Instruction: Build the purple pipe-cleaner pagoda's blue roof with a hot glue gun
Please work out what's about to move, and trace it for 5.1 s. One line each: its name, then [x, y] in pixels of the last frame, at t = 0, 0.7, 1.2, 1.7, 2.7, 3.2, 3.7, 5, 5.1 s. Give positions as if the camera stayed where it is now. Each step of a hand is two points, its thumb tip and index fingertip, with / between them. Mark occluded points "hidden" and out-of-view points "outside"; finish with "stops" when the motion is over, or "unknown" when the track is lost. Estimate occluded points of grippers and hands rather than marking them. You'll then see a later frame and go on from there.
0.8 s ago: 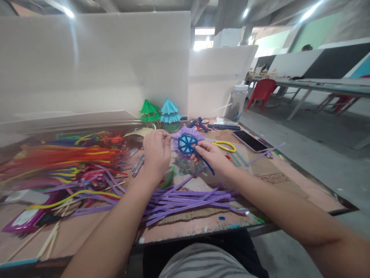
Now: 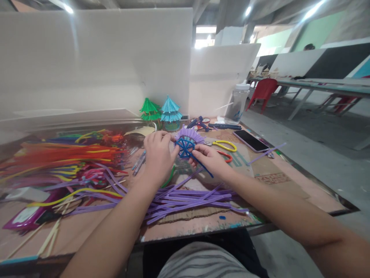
left hand: [177, 145]/[174, 142] [173, 139]/[172, 140] [174, 140]/[175, 141] [175, 146]/[182, 143] [178, 152]/[181, 149] [181, 149]/[185, 148] [179, 147]/[181, 146] [174, 143]/[179, 136] [176, 146]/[180, 137]
right hand: [189, 151]/[191, 155] [192, 148]/[194, 151] [199, 140]/[200, 147] [198, 142]/[199, 148] [196, 145]/[199, 152] [194, 147]/[197, 153] [196, 143]/[198, 150] stops

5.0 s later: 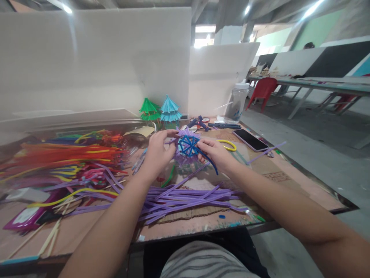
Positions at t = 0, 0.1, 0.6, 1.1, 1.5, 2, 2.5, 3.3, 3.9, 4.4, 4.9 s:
purple pipe-cleaner pagoda with blue roof frame: [187, 148] [187, 147] [187, 149] [186, 149] [185, 150] [185, 151] [183, 151] [176, 147] [176, 145] [176, 146] [174, 149]
dark blue hot glue gun: [198, 123] [198, 123] [198, 123] [198, 123] [198, 123] [198, 123] [198, 123] [198, 123] [198, 120] [207, 92] [202, 88]
left hand: [173, 143]/[178, 136] [175, 146]/[180, 137] [178, 146]/[181, 141] [177, 145]/[182, 142] [179, 145]/[183, 143] [177, 147]/[180, 144] [174, 145]/[177, 143] [159, 132]/[161, 131] [179, 141]/[178, 126] [176, 140]/[176, 130] [164, 141]/[174, 134]
right hand: [196, 143]/[198, 149] [196, 143]/[197, 150] [195, 144]/[197, 149] [193, 147]/[196, 152] [192, 148]/[194, 154] [192, 147]/[195, 154] [198, 140]/[197, 147] [206, 129]/[207, 124] [199, 125]/[200, 122] [205, 109]/[206, 104] [212, 110]/[209, 107]

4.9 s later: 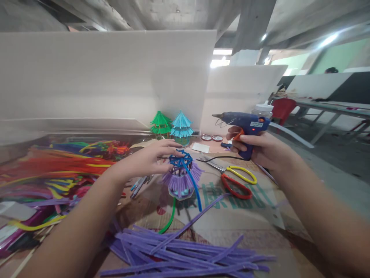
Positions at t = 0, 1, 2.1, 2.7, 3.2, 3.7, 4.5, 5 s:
purple pipe-cleaner pagoda with blue roof frame: [182, 175] [182, 172] [182, 173] [182, 174] [182, 174] [182, 172] [185, 170] [193, 164]
dark blue hot glue gun: [245, 127] [226, 154] [221, 156] [222, 156] [231, 149] [217, 139] [211, 143] [211, 143]
left hand: [172, 165]/[184, 158] [186, 153]/[183, 159] [186, 153]/[183, 158] [184, 153]/[183, 158] [183, 153]/[182, 158] [188, 167]/[187, 145] [190, 169]/[187, 140] [194, 170]/[192, 139]
right hand: [236, 139]/[231, 133] [216, 163]/[220, 165] [212, 164]/[204, 152] [212, 165]/[205, 155] [221, 157]/[224, 165] [213, 145]/[214, 142] [224, 143]/[225, 139] [206, 166]/[209, 165]

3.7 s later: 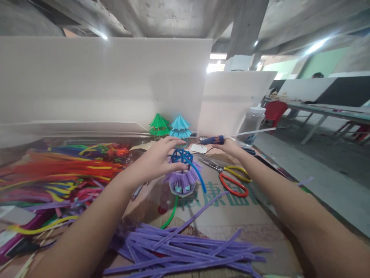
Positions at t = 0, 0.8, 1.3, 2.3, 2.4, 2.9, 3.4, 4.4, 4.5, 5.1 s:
purple pipe-cleaner pagoda with blue roof frame: [182, 172] [184, 170] [192, 164] [188, 167] [187, 167] [186, 167] [185, 167] [191, 161] stops
left hand: [188, 167]/[187, 146] [190, 169]/[186, 141] [193, 170]/[190, 141] [188, 165]/[184, 141] [188, 165]/[184, 141] [187, 165]/[183, 142] [189, 165]/[182, 142] [190, 167]/[191, 145] [190, 167]/[190, 146] [186, 159]/[188, 148]
right hand: [211, 146]/[211, 143] [221, 144]/[222, 140] [205, 166]/[208, 164] [204, 161]/[204, 164] [204, 162]/[203, 164] [205, 158]/[200, 158] [204, 161]/[199, 161] [203, 166]/[205, 170] [204, 166]/[205, 170] [203, 164]/[204, 167]

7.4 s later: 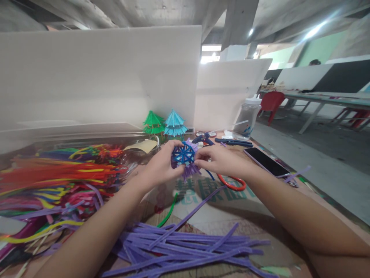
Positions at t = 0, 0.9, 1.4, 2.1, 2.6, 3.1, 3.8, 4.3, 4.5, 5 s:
right hand: [197, 162]/[200, 168] [195, 162]/[197, 168] [197, 155]/[201, 159] [196, 156]/[200, 161] [204, 145]/[203, 148] [197, 157]/[192, 155] [197, 149]/[194, 148] [200, 155]/[194, 154] [197, 159]/[186, 154] [199, 154]/[206, 159]

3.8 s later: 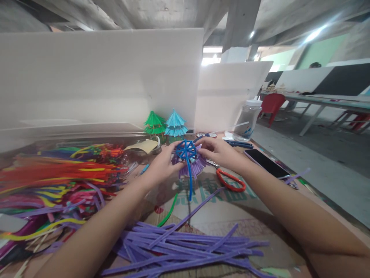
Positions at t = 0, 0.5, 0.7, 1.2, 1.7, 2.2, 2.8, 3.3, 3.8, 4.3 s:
purple pipe-cleaner pagoda with blue roof frame: [188, 158] [188, 164] [188, 166] [187, 160] [188, 160] [182, 165] [182, 165] [182, 165] [193, 169] [195, 167]
left hand: [185, 162]/[183, 142] [186, 161]/[183, 141] [185, 162]/[185, 144] [189, 165]/[184, 144] [189, 165]/[185, 144] [178, 150]/[178, 145] [178, 151]/[174, 150] [175, 152]/[177, 151] [182, 155]/[183, 153] [182, 155]/[183, 154]
right hand: [198, 150]/[194, 148] [201, 155]/[195, 155] [197, 160]/[187, 155] [200, 154]/[207, 160] [199, 161]/[203, 169] [198, 161]/[202, 165] [198, 158]/[198, 160] [197, 157]/[197, 166] [204, 153]/[201, 157] [204, 153]/[201, 156]

